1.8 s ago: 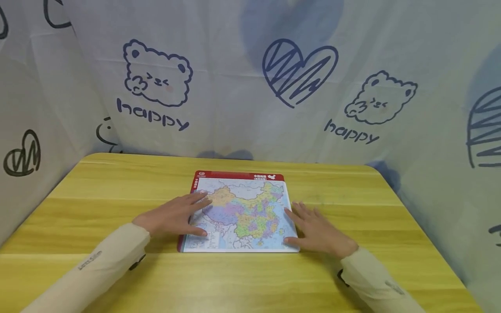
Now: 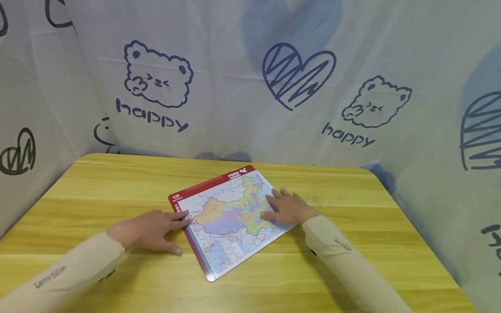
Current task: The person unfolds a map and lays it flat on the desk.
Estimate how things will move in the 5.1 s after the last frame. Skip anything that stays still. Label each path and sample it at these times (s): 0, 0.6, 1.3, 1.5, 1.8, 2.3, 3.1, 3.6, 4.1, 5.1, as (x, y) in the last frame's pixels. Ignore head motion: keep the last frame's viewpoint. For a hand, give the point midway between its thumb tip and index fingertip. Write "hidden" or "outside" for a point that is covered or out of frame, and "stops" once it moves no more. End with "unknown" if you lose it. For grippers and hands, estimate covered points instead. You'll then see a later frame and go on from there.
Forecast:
folding map of China with red border: (232, 217) (234, 217) (234, 213) (232, 209) (231, 208) (227, 206) stops
left hand: (191, 233) (211, 200) (202, 206) (198, 210) (193, 218) (188, 222) stops
right hand: (262, 203) (265, 228) (269, 209) (269, 200) (266, 193) (255, 188) (236, 208) (221, 232) (222, 231) (225, 231)

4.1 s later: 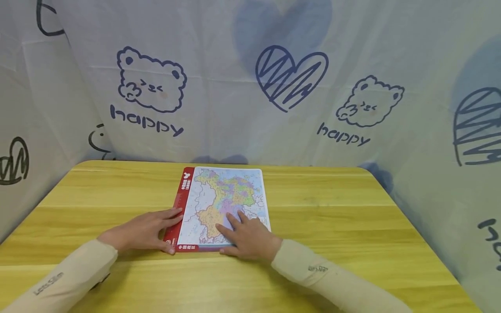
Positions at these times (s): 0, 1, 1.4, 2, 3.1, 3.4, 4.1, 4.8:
folding map of China with red border: (221, 209) (222, 208) (226, 204) (234, 197) (251, 189) (255, 188) (251, 185) (256, 183)
left hand: (183, 230) (182, 230) (183, 231) (183, 230) (183, 229) (182, 229) (170, 229) (158, 229)
right hand: (219, 234) (222, 234) (228, 229) (243, 214) (290, 176) (301, 173) (315, 172) (328, 173)

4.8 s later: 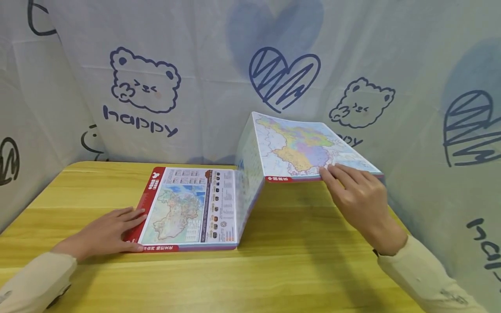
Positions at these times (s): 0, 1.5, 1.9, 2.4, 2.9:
folding map of China with red border: (249, 183) (246, 186) (248, 191) (245, 196) (243, 198)
left hand: (150, 229) (126, 221) (121, 222) (115, 223) (114, 221)
right hand: (318, 172) (333, 184) (338, 190) (334, 201) (334, 213)

